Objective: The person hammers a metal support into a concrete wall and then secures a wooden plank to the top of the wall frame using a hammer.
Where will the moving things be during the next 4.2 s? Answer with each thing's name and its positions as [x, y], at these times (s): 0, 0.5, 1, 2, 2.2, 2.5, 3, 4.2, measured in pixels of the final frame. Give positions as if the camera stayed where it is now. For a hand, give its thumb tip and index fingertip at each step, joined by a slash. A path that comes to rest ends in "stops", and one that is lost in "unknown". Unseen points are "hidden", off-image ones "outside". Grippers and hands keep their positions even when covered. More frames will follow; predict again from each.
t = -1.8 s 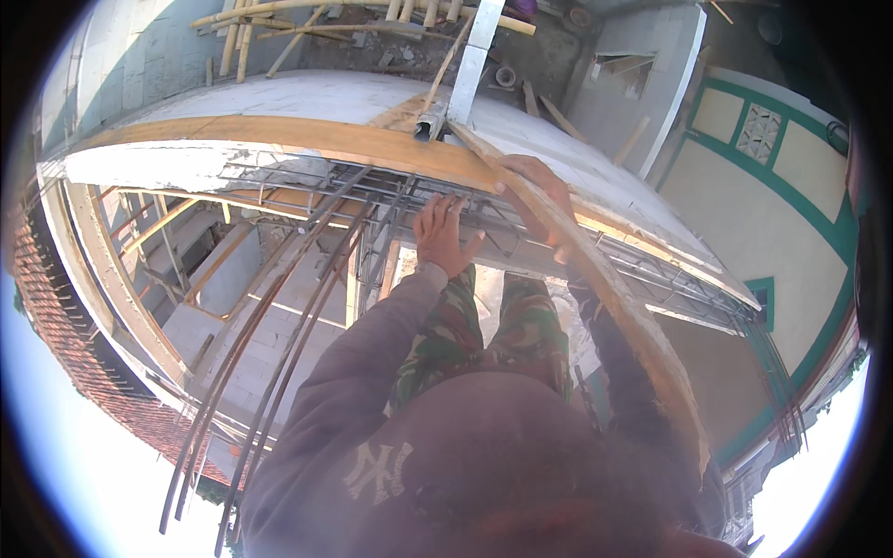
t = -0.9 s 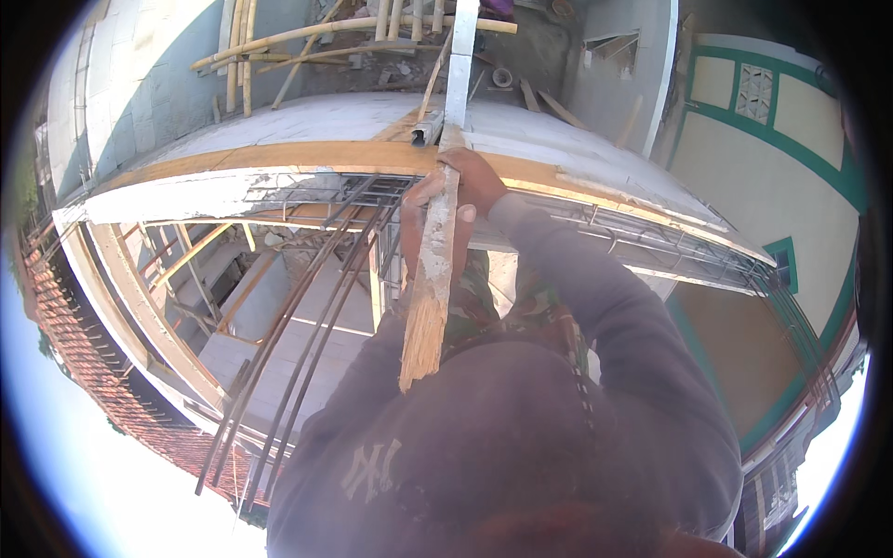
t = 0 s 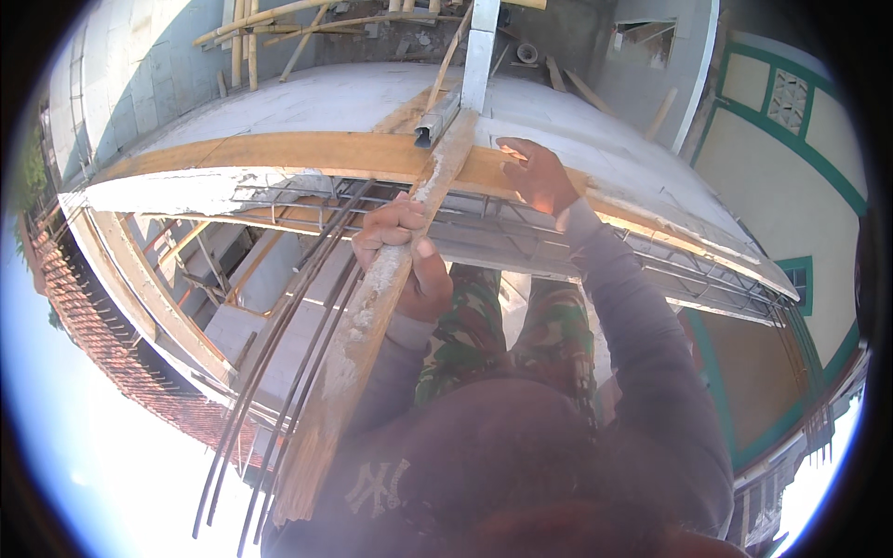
cement-stained wooden plank: [412, 223] [438, 244] [427, 241] [432, 212] [437, 208] [441, 211] [435, 201] [429, 203]
left hand: [426, 239]/[402, 233] [474, 235]/[444, 229] [454, 237]/[429, 232] [435, 255]/[406, 243] [440, 260]/[409, 245] [446, 262]/[410, 244] [440, 257]/[408, 245] [429, 252]/[404, 244]
right hand: [506, 165]/[501, 142] [516, 158]/[508, 145] [516, 148]/[513, 144] [452, 132]/[457, 128] [454, 132]/[459, 129] [454, 132]/[458, 132] [452, 132]/[462, 127] [458, 132]/[466, 124]

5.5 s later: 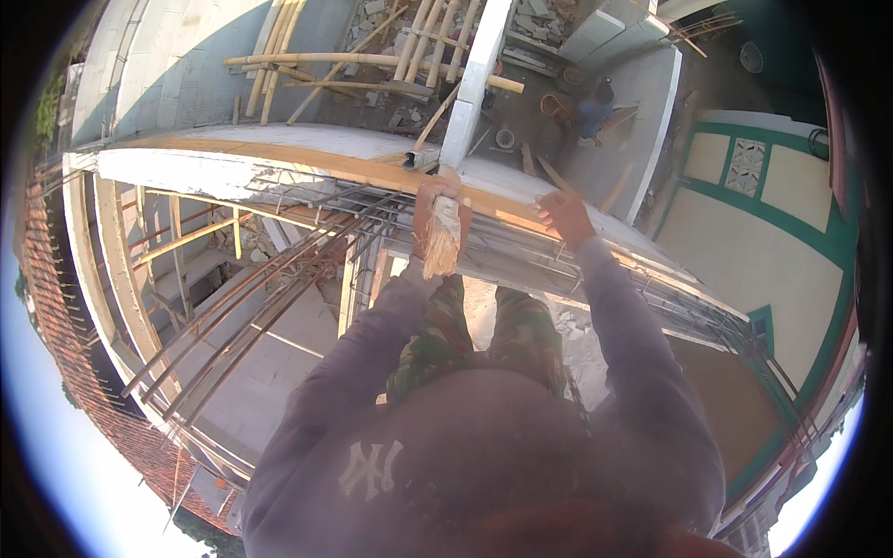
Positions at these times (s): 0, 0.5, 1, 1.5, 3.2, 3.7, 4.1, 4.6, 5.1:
cement-stained wooden plank: [445, 223] [614, 236] [699, 112] [625, 269] [475, 453] [462, 485] [478, 485] [456, 483] [476, 444]
left hand: [463, 202]/[452, 193] [572, 295]/[590, 258] [615, 275]/[647, 241] [639, 337]/[679, 284] [478, 434]/[465, 427] [549, 412]/[557, 411] [603, 365]/[615, 353] [581, 392]/[586, 379] [593, 328]/[601, 309]
right hand: [537, 197]/[540, 210] [597, 178]/[583, 178] [708, 294]/[696, 291] [698, 365]/[694, 362] [528, 405]/[535, 382] [449, 395]/[435, 376] [453, 403]/[437, 393] [451, 426]/[437, 422] [452, 406]/[446, 404]

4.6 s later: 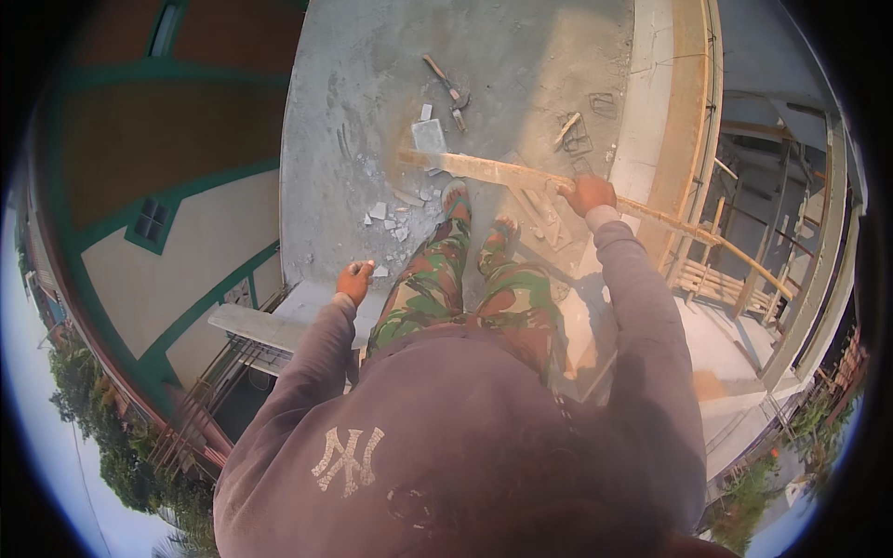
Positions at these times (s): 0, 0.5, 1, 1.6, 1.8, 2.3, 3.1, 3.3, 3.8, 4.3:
cement-stained wooden plank: [586, 195] [509, 109] [469, 114] stops
left hand: [373, 260]/[372, 262] [411, 354]/[408, 362] [421, 337]/[426, 344] [396, 270]/[399, 274] [371, 255]/[374, 258] [380, 248]/[383, 255] [388, 170]/[381, 185] [383, 150]/[380, 167] [387, 143]/[380, 162] [382, 150]/[373, 162]
right hand: [560, 191]/[579, 184] [537, 123]/[545, 116] [536, 148]/[540, 138] [594, 213]/[595, 219] [600, 207]/[593, 210] [585, 196]/[593, 196] [590, 174]/[590, 179] [589, 170]/[594, 174] [599, 175]/[617, 187] [573, 133]/[581, 145]

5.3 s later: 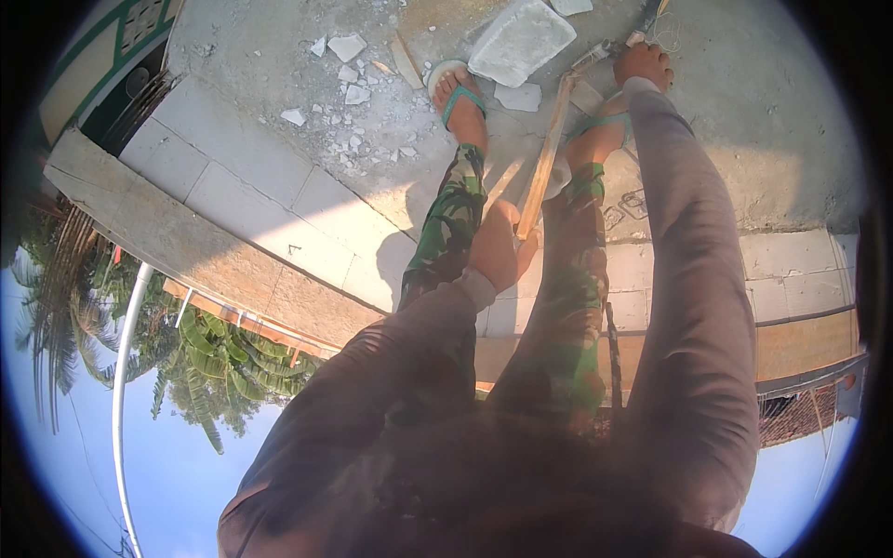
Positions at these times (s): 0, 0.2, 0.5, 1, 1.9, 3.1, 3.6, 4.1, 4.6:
cement-stained wooden plank: [546, 160] [525, 169] [507, 194] [304, 505] [331, 498] [352, 497] [376, 417] [405, 274] [402, 272]
claw hammer with wooden handle: [639, 36] [639, 36] [701, 89] outside [254, 537] [284, 455] [325, 371] [369, 245] [366, 261]
left hand: [528, 231]/[511, 211] [511, 235]/[501, 216] [458, 282]/[461, 254] [359, 436]/[354, 401] [390, 442]/[408, 439] [408, 455]/[411, 455] [467, 342]/[478, 328] [571, 218]/[584, 211] [589, 178]/[600, 173]
right hand: [623, 58]/[638, 48] [631, 65]/[647, 54] [664, 106]/[686, 97] unknown

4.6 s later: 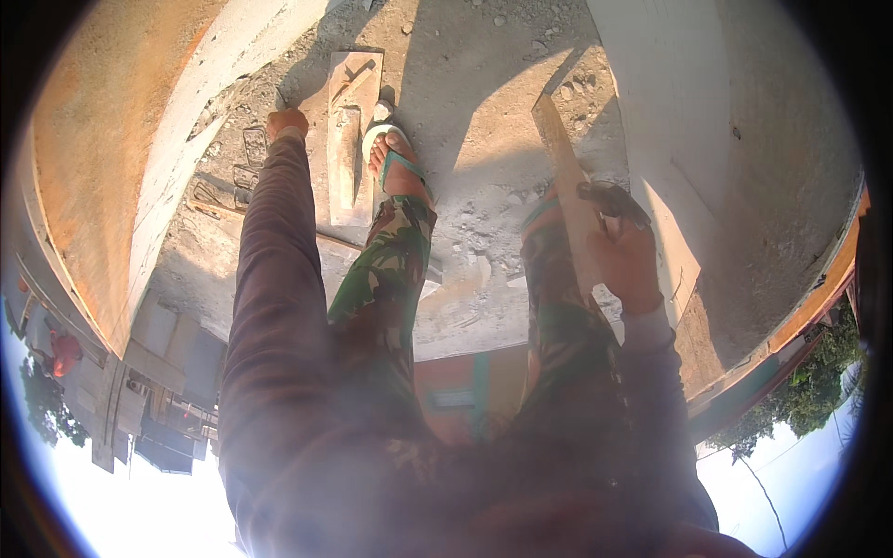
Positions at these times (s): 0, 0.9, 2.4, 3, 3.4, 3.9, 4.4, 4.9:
cement-stained wooden plank: [569, 188] [699, 516] hidden hidden hidden hidden hidden hidden
claw hammer with wooden handle: [617, 223] [649, 548] hidden hidden hidden [836, 161] [800, 96] [748, 23]
left hand: [291, 111]/[283, 118] [332, 377]/[343, 377] unknown
right hand: [599, 232]/[592, 195] [654, 557]/[691, 502] unknown

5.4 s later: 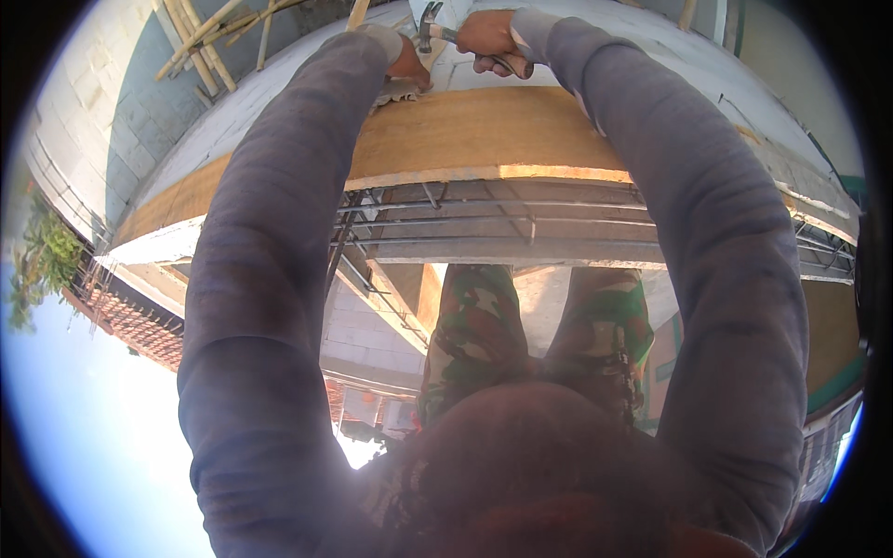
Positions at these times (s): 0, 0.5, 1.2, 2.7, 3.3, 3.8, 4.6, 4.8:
cement-stained wooden plank: [419, 70] [420, 63] [425, 52] [418, 68] [418, 69] [406, 72] [421, 64] [421, 66]
claw hammer with wooden handle: [467, 39] [462, 42] [448, 32] [446, 38] [449, 37] [454, 37] [460, 35] [461, 36]
left hand: [430, 87]/[393, 75] [415, 78]/[393, 77] [417, 77]/[408, 75] [413, 73]/[396, 71] [425, 71]/[399, 65] [388, 48]/[384, 43] [423, 40]/[404, 48] [418, 40]/[397, 49]
right hand: [456, 54]/[461, 65] [462, 47]/[472, 55] [468, 51]/[473, 52] [476, 54]/[481, 54] [469, 41]/[474, 49] [462, 36]/[474, 45] [483, 47]/[491, 54] [494, 51]/[496, 59]

